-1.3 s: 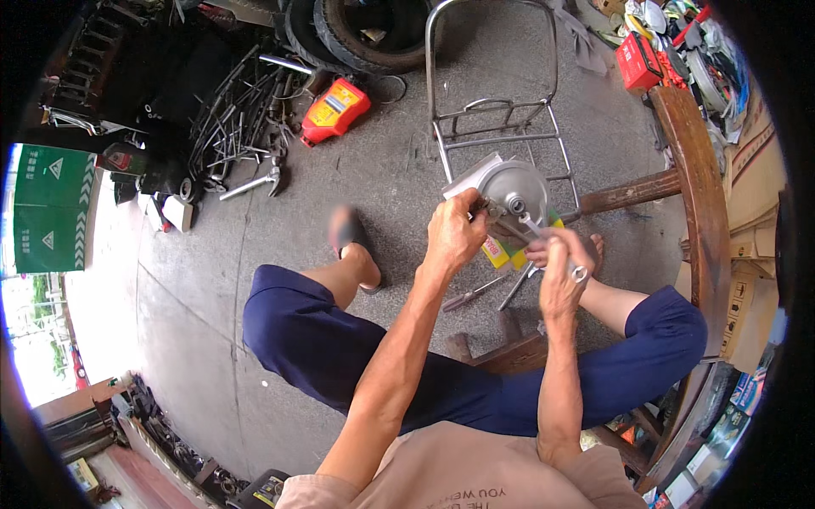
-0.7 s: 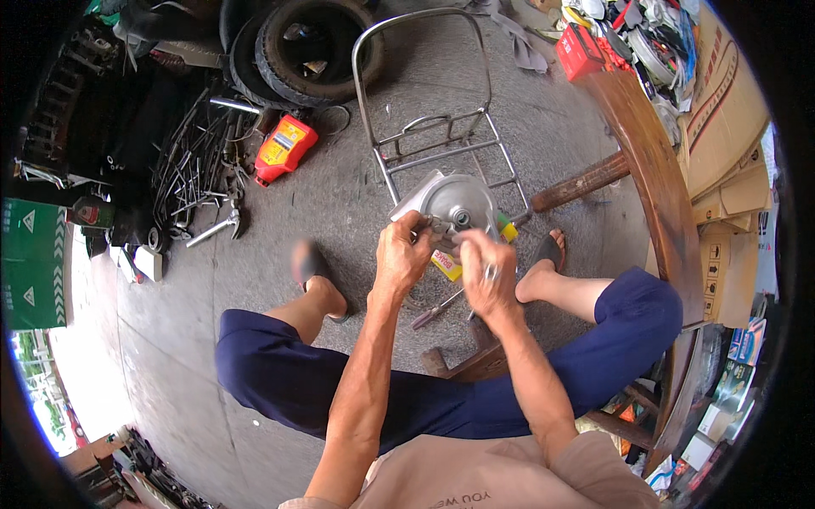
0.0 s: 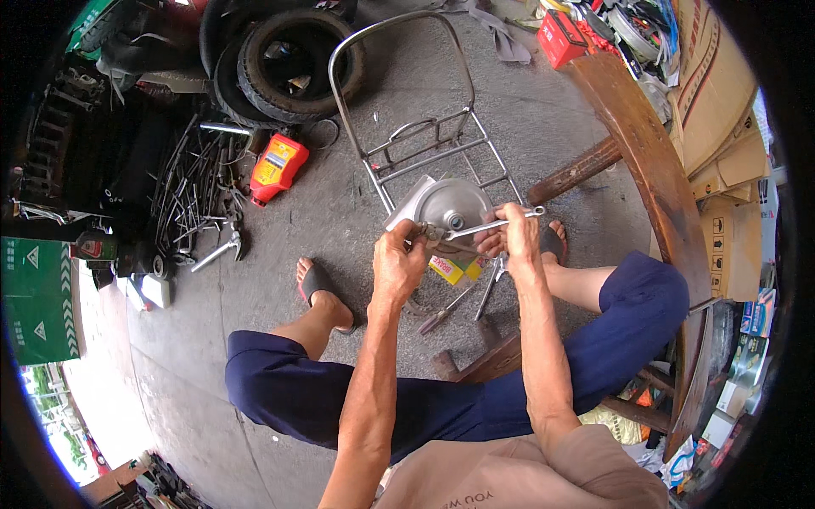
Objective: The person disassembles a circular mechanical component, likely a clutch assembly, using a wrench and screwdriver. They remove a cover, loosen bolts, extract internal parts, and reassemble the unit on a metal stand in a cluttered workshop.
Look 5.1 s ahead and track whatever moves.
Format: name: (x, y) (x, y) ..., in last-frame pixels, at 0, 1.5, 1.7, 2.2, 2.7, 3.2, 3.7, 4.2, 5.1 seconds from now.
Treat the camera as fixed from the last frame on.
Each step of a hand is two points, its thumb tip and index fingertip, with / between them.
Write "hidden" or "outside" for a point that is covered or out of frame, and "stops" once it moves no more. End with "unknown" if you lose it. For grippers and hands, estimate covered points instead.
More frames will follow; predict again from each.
round silver drum brake plate: (455, 215) (433, 220) (442, 215) (445, 214) (446, 216) (450, 209) (454, 205) (453, 210) (449, 215)
silver combination wrench: (494, 224) (466, 224) (474, 212) (468, 220) (473, 228) (480, 227) (489, 219) (494, 220) (480, 236)
right hand: (502, 207)/(488, 217) (456, 213)/(458, 222) (463, 210)/(460, 213) (460, 211)/(462, 218) (469, 213)/(460, 223) (474, 212)/(465, 221) (488, 206)/(478, 215) (492, 205)/(481, 212) (475, 222)/(464, 229)

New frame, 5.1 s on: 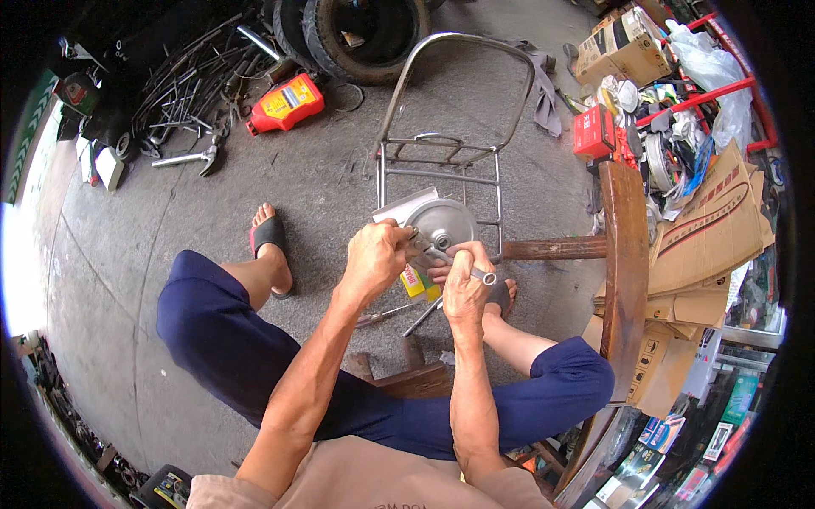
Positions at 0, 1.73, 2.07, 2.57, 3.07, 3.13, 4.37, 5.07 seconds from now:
silver combination wrench: (461, 265) (460, 263) (452, 270) (407, 289) (415, 285) (415, 285) (450, 241) (459, 236)
left hand: (409, 247)/(409, 236) (395, 239)/(399, 225) (394, 241)/(398, 226) (399, 241)/(402, 229) (399, 244)/(402, 228) (399, 245)/(402, 229) (410, 265)/(396, 223) (409, 264)/(396, 225)
right hand: (464, 251)/(449, 252) (467, 249)/(451, 249) (458, 258)/(445, 256) (396, 290)/(411, 271) (403, 294)/(410, 280) (403, 295)/(410, 281) (434, 239)/(438, 246) (478, 227)/(461, 235)

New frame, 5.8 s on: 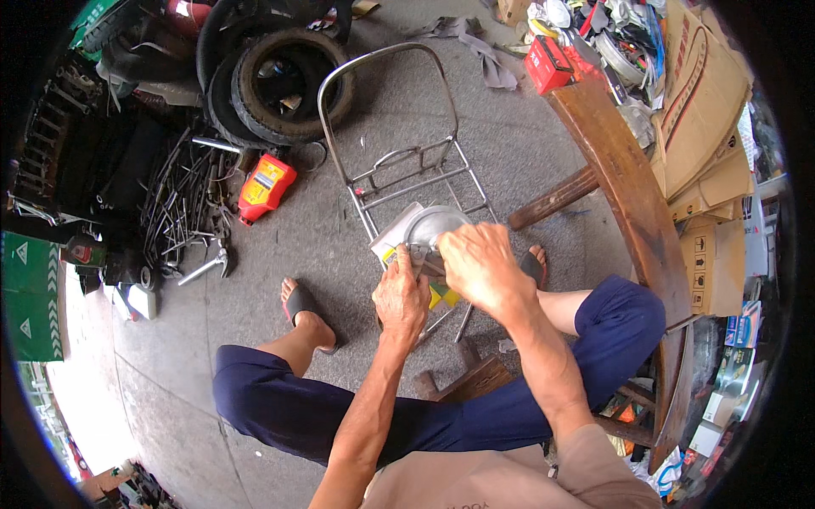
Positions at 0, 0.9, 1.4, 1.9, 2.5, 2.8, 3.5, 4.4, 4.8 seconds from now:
round silver drum brake plate: (438, 238) (439, 246) (445, 254) (436, 248) (438, 246) (442, 244) (438, 243) stops
silver combination wrench: (436, 252) (441, 295) (444, 296) (427, 282) (434, 277) (438, 272) hidden (433, 266) (437, 268)
left hand: (418, 278)/(396, 247) (426, 283)/(397, 259) (417, 287)/(391, 260) (421, 286)/(391, 257) (425, 283)/(396, 255) (428, 282)/(399, 253) (426, 278)/(399, 253) (395, 267)/(397, 266) (401, 266)/(403, 268)
right hand: (447, 254)/(451, 259) (444, 319)/(449, 307) (432, 315)/(441, 302) (425, 306)/(437, 283) (437, 308)/(442, 281) (440, 303)/(446, 275) (443, 296)/(446, 273) (444, 297)/(444, 271) (449, 302)/(448, 277)

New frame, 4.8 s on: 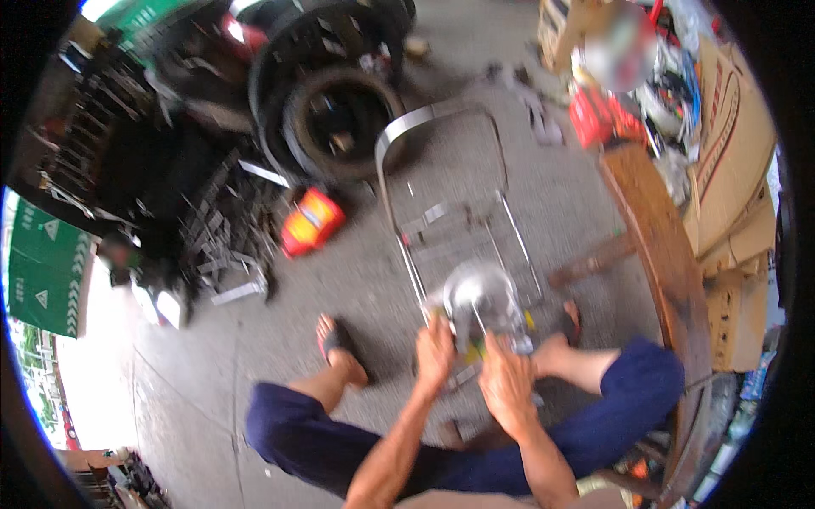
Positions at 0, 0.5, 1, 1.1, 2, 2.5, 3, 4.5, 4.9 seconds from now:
round silver drum brake plate: (480, 299) (490, 305) stops
silver combination wrench: (483, 326) (496, 337) (496, 334) (499, 335) (500, 344) (495, 340) stops
small dark steel wrench: (453, 324) (464, 329) (445, 325) (455, 327) (461, 331) (463, 331) (466, 332) (469, 339) (466, 339)
left hand: (446, 319)/(447, 320) (462, 337)/(462, 333) (445, 331)/(446, 319) (456, 335)/(455, 320) (462, 341)/(458, 324) (464, 339)/(462, 324) (469, 343)/(465, 330) (477, 341)/(481, 362) (480, 337)/(478, 359)
right hand: (490, 359)/(492, 335) (499, 360)/(501, 349) (503, 358)/(504, 336) (503, 360)/(506, 337) (502, 372)/(506, 348) (494, 366)/(502, 342) (492, 371)/(500, 345) stops

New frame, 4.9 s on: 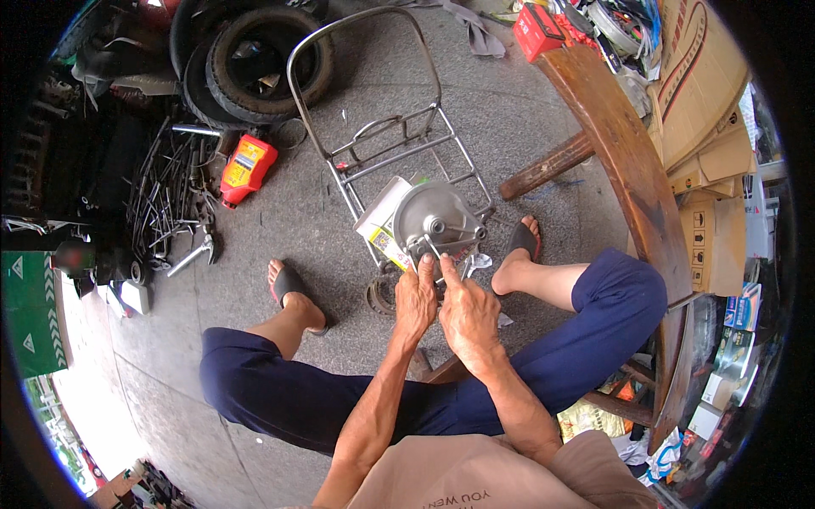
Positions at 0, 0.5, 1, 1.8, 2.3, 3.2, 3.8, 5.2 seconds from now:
silver combination wrench: (438, 256) (438, 250) (440, 249) (466, 264) (461, 261) (446, 256) stops
small dark steel wrench: (413, 260) (410, 253) (409, 255) (395, 263) (403, 260) (399, 252) (405, 248) (409, 250)
left hand: (426, 255)/(430, 280) (422, 247)/(426, 269) (420, 254)/(427, 269) (416, 252)/(410, 260) (423, 257)/(415, 255) (408, 258)/(402, 251) (413, 265)/(408, 265) (423, 265)/(416, 272)
right hand: (445, 295)/(447, 257) (447, 283)/(446, 252) (456, 278)/(450, 253) (473, 272)/(462, 281) (470, 279)/(473, 268) (452, 284)/(459, 266) (449, 289)/(459, 260) (451, 288)/(459, 259)

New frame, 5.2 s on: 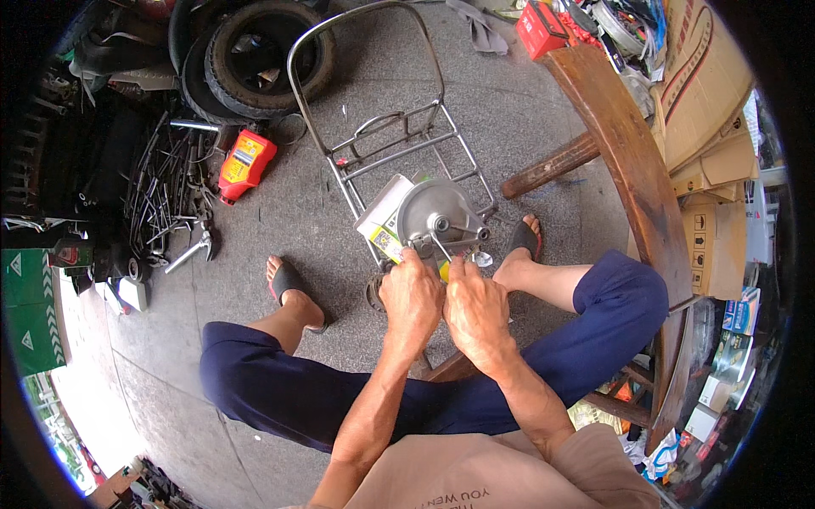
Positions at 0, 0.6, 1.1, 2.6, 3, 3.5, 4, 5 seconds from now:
small dark steel wrench: (411, 249) (411, 261) (417, 265) (401, 246) (393, 235) (403, 241) (410, 253) (405, 250)
left hand: (425, 264)/(418, 272) (435, 260)/(418, 267) (455, 270)/(445, 264) (409, 263)/(399, 256) (404, 257)/(399, 261) (421, 261)/(408, 262) (433, 243)/(440, 259) (437, 234)/(429, 253)

